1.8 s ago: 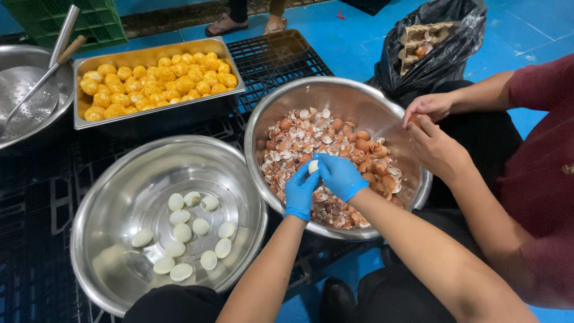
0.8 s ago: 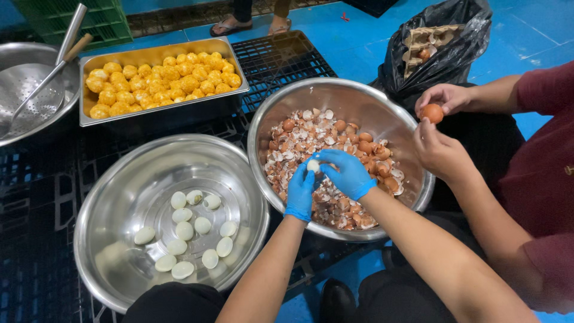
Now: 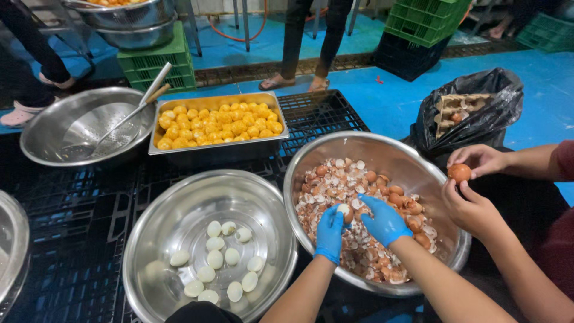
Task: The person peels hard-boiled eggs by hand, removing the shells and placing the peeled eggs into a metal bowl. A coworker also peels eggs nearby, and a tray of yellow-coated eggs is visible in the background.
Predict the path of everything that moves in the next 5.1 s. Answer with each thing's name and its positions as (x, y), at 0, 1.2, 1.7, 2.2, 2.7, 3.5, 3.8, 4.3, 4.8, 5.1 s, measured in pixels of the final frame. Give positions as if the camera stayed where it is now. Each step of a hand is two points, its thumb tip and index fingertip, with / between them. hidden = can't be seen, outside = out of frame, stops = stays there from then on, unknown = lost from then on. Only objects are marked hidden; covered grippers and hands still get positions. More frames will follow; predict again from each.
hard-boiled egg: (344, 212) (348, 210) (345, 214) (342, 218) (361, 220) (359, 222) (351, 218) stops
left hand: (341, 211)/(341, 204) (349, 210)/(347, 201) (347, 220)/(342, 201) (341, 213)/(345, 208) (355, 207)/(356, 205) (355, 213)/(361, 211) (350, 213)/(349, 201) (352, 214)/(351, 207) stops
right hand: (361, 215)/(358, 194) (354, 218)/(352, 203) (346, 215)/(346, 201) (344, 221)/(342, 204) (364, 216)/(357, 202) (368, 216)/(354, 209) (369, 214)/(354, 200) (355, 216)/(349, 206) (359, 217)/(353, 209) (360, 219)/(350, 213)

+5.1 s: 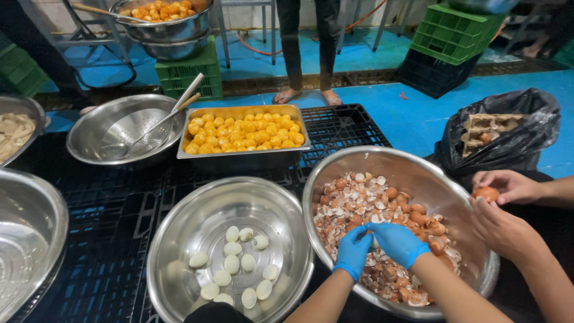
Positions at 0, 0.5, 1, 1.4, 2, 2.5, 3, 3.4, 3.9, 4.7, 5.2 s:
left hand: (373, 231)/(372, 221) (368, 231)/(370, 224) (366, 229)/(366, 221) (369, 232)/(371, 226) (367, 233)/(368, 224) (363, 229)/(367, 225) (360, 234)/(363, 227) (359, 234)/(362, 231) (358, 234)/(361, 230) (362, 231)/(363, 232) (372, 232)/(370, 227)
right hand: (378, 236)/(368, 229) (368, 235)/(358, 227) (366, 236)/(362, 227) (370, 237)/(364, 230) (371, 245)/(364, 227) (372, 235)/(362, 223) (378, 230)/(367, 221) (366, 238)/(360, 229) (367, 232)/(361, 225) (372, 241)/(365, 227) (378, 233)/(374, 223)

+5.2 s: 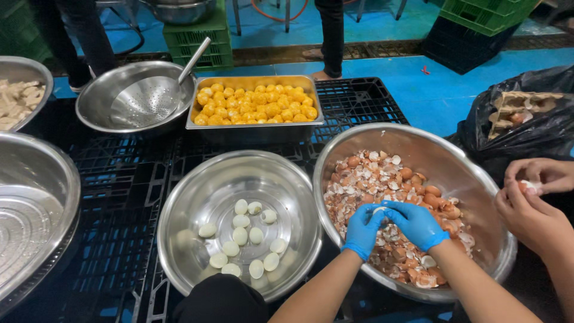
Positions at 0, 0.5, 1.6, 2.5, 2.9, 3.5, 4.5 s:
left hand: (382, 213)/(381, 207) (375, 216)/(373, 210) (371, 213)/(368, 199) (371, 213)/(373, 204) (374, 216)/(373, 205) (375, 220)/(371, 202) (370, 214)/(372, 213)
right hand: (389, 214)/(385, 204) (381, 211)/(374, 203) (392, 208)/(385, 197) (378, 214)/(375, 204) (378, 212)/(374, 203) (389, 209)/(387, 206) (378, 213)/(374, 208)

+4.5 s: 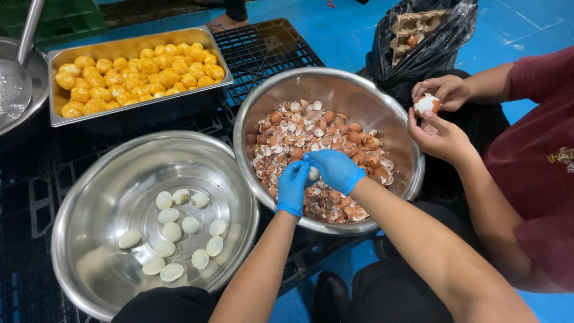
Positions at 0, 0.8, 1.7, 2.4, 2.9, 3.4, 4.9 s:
hard-boiled egg: (312, 173) (306, 162) (310, 161) (307, 166) (306, 167) (308, 165) (300, 164)
left hand: (305, 166)/(307, 164) (305, 164)/(304, 155) (308, 167)/(304, 155) (307, 166)/(306, 155) (308, 170)/(303, 152) (309, 167)/(305, 154) (289, 162)/(298, 154)
right hand: (311, 164)/(307, 159) (318, 153)/(312, 148) (314, 159)/(310, 149) (313, 157)/(313, 155) (328, 167)/(320, 153) (316, 162)/(310, 154) (328, 153)/(324, 152)

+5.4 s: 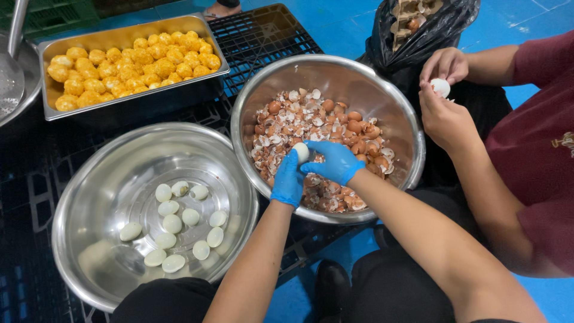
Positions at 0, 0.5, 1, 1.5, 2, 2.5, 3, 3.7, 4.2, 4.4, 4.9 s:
hard-boiled egg: (300, 153) (304, 150) (301, 154) (307, 157) (300, 163) (300, 166) (291, 166) hidden hidden hidden (189, 209)
left hand: (291, 152)/(303, 145) (295, 153)/(302, 145) (304, 155)/(306, 149) (303, 161)/(304, 144) (285, 150)/(307, 147) (285, 150)/(311, 151) (278, 152)/(304, 147) (199, 236)/(191, 236) (205, 221)/(201, 213) (217, 188)/(213, 177) (304, 164)/(298, 139)
right hand: (304, 170)/(305, 146) (312, 155)/(307, 139) (312, 151)/(303, 142) (326, 136)/(319, 128) (307, 179)/(300, 151) (304, 168)/(299, 151) (311, 153)/(303, 144) (290, 166)/(283, 161) (298, 159)/(296, 153) (297, 160)/(292, 153) (305, 132)/(304, 147)

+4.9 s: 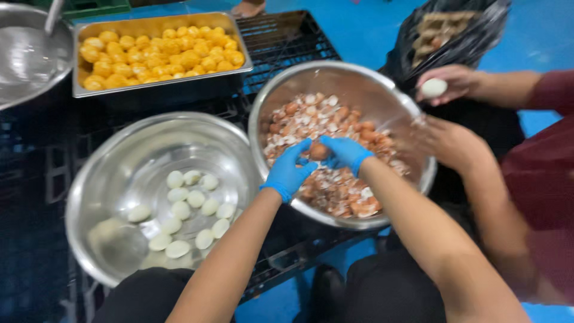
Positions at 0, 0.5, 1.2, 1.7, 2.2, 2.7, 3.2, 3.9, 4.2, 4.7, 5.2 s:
hard-boiled egg: (317, 150) (330, 158) (327, 164) (327, 159) (323, 158) (325, 159) (322, 157) (319, 157) (322, 157) (319, 159) (323, 162)
left hand: (315, 167)/(311, 142) (333, 169)/(329, 152) (333, 173)/(326, 151) (328, 170)/(324, 148) (324, 168)/(321, 146) (326, 169)/(323, 149) (317, 166)/(315, 149) (311, 160)/(312, 150) (325, 168)/(317, 150) (324, 167)/(319, 155) (322, 168)/(320, 157)
right hand: (318, 136)/(316, 151) (336, 156)/(332, 147) (332, 156)/(326, 149) (337, 143)/(330, 141) (327, 157)/(323, 142) (330, 149)/(325, 145) (334, 149)/(330, 147) (326, 155)/(320, 149) (326, 151)/(323, 142) (325, 152)/(322, 150) (332, 147)/(331, 149)

